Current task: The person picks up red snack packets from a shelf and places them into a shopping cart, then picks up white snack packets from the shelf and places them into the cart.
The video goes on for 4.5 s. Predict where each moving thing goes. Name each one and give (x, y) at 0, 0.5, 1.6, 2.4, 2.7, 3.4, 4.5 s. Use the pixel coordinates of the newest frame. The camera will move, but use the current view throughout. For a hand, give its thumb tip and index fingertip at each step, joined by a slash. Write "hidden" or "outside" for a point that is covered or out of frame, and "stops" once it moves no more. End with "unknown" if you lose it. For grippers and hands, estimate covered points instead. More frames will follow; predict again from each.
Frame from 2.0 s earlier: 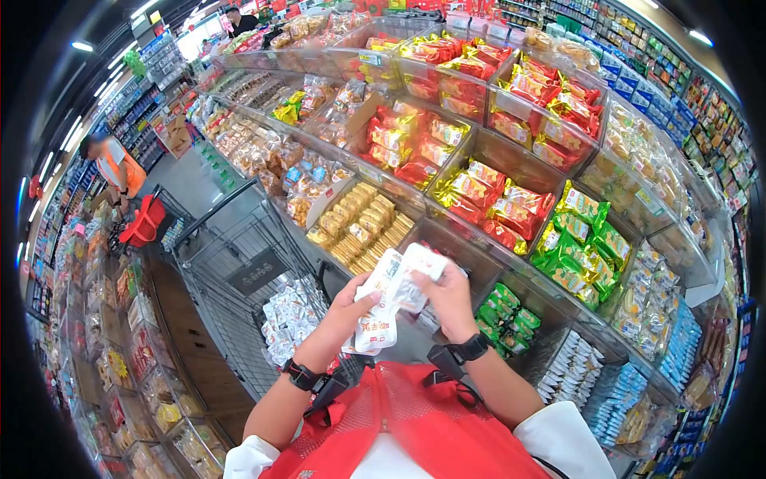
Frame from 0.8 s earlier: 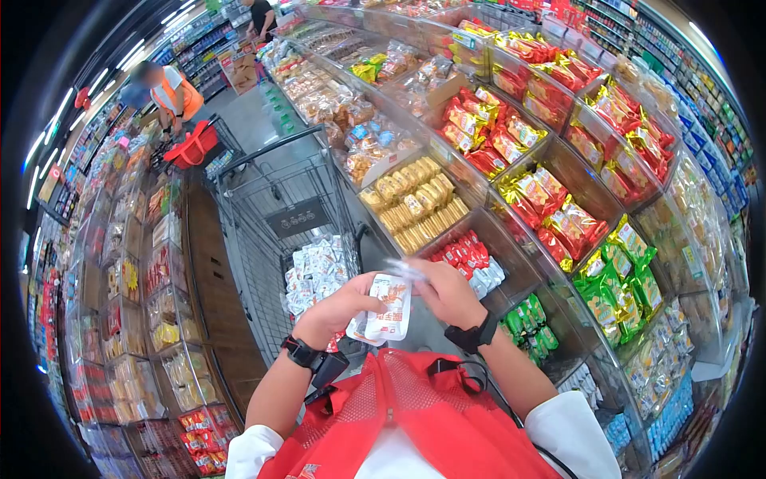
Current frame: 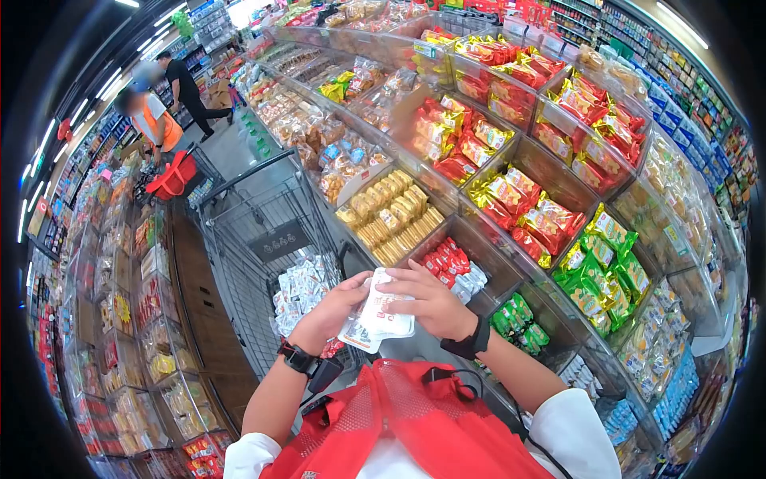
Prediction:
stack of white snack packets: (379, 311) (374, 324) (350, 311) (354, 305) (356, 292) (371, 281) (480, 280)
left hand: (369, 281)/(381, 274) (361, 283)/(380, 294) (355, 292)/(355, 279) (327, 285)/(357, 293) (344, 268)/(367, 281) (366, 252)/(370, 262) (324, 283)/(335, 293)
right hand: (406, 311)/(388, 303) (400, 321)/(385, 311) (359, 323)/(358, 288) (352, 315)/(364, 282) (357, 309)/(360, 276) (367, 293)/(369, 266) (487, 283)/(490, 280)

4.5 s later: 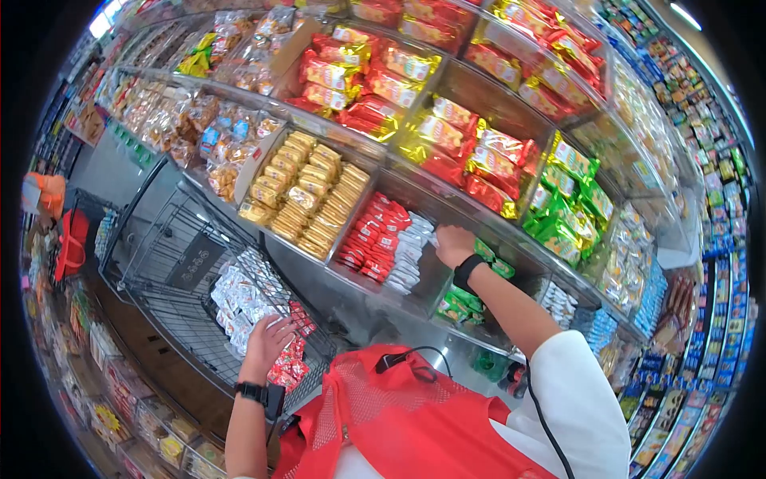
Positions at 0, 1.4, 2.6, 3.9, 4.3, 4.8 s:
stack of white snack packets: (433, 239) (421, 253) hidden hidden (454, 265) (454, 265)
small bunch of white snack packets: hidden hidden hidden (422, 367) (441, 365) (435, 364)
left hand: (264, 315)/(280, 316) (256, 387)/(261, 384) (269, 351)/(266, 345) (399, 379)/(401, 345) (431, 384)/(429, 347) (438, 368)/(439, 344)
right hand: (442, 243)/(444, 236) (432, 246)/(435, 253) (378, 285)/(385, 290) (455, 393)/(443, 363) (459, 384)/(457, 358) (464, 382)/(477, 331)

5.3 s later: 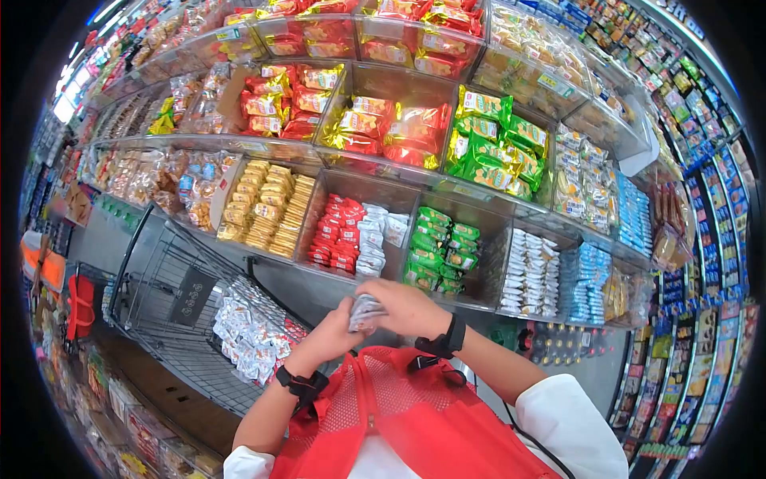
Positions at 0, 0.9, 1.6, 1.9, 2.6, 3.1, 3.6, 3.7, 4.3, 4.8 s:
small bunch of white snack packets: (365, 313) (384, 226) (392, 240) (382, 229) hidden hidden hidden hidden hidden hidden
large bunch of white snack packets: hidden hidden hidden hidden (236, 313) (236, 314) (237, 335) (237, 325) (237, 300) (244, 290)
left hand: (370, 333)/(361, 308) (276, 299)/(284, 295) (243, 425)/(249, 417) (248, 400)/(254, 398) (248, 318)/(234, 302) (241, 323)/(234, 313) (231, 334)/(226, 325) (241, 327)/(234, 315) (214, 299)/(193, 265) (238, 277)/(220, 267)
right hand: (369, 317)/(367, 296) (389, 215)/(390, 213) (387, 230)/(389, 229) (380, 223)/(385, 216) (403, 330)/(407, 334) (413, 332)/(416, 337) (275, 308)/(271, 286) (252, 330)/(243, 304) (252, 301)/(239, 283) (246, 271)/(253, 249)

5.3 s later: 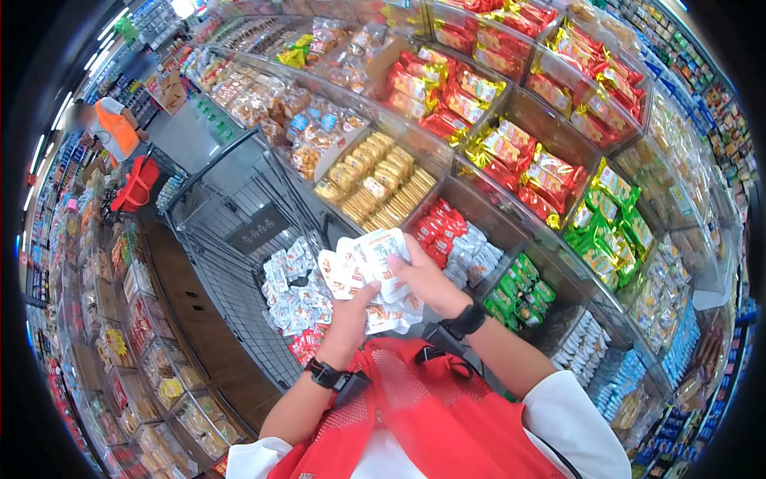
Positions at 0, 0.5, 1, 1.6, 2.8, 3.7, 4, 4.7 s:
large bunch of white snack packets: (369, 285) (400, 311) (397, 336) (401, 320) (360, 340) (334, 341) (312, 322) (298, 324)
few white snack packets: (382, 256) (416, 277) (408, 285) (410, 283) (480, 251) (482, 255) hidden hidden
left hand: (378, 286)/(370, 264) (399, 305)/(391, 284) (405, 309)/(405, 292) (410, 306)/(405, 285) (363, 340)/(367, 322) (335, 344)/(331, 324) (313, 324)/(299, 298) (295, 338)/(294, 308)
right hand: (389, 256)/(387, 244) (418, 278)/(421, 263) (410, 285)/(409, 270) (414, 282)/(422, 257) (471, 257)/(473, 257) (476, 270)/(477, 266) (411, 268)/(409, 261) (323, 295)/(326, 279)

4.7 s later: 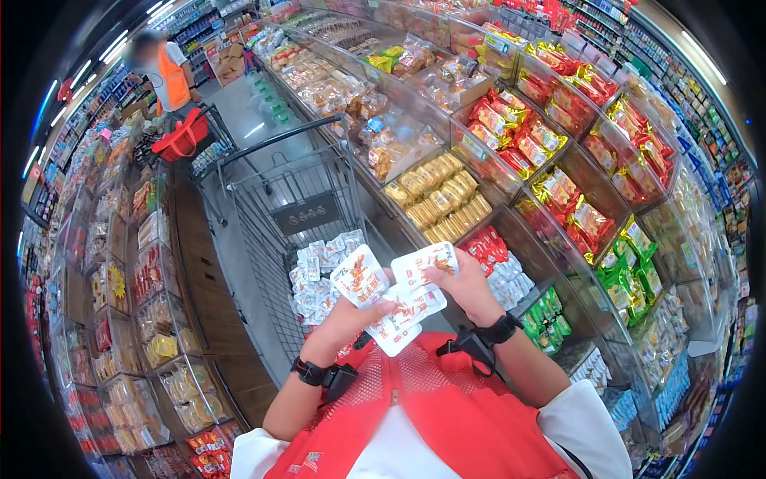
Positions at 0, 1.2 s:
large bunch of white snack packets: (393, 293) (377, 316)
left hand: (392, 304)/(390, 278) (398, 325)/(403, 301)
right hand: (427, 270)/(427, 257) (391, 307)/(378, 280)

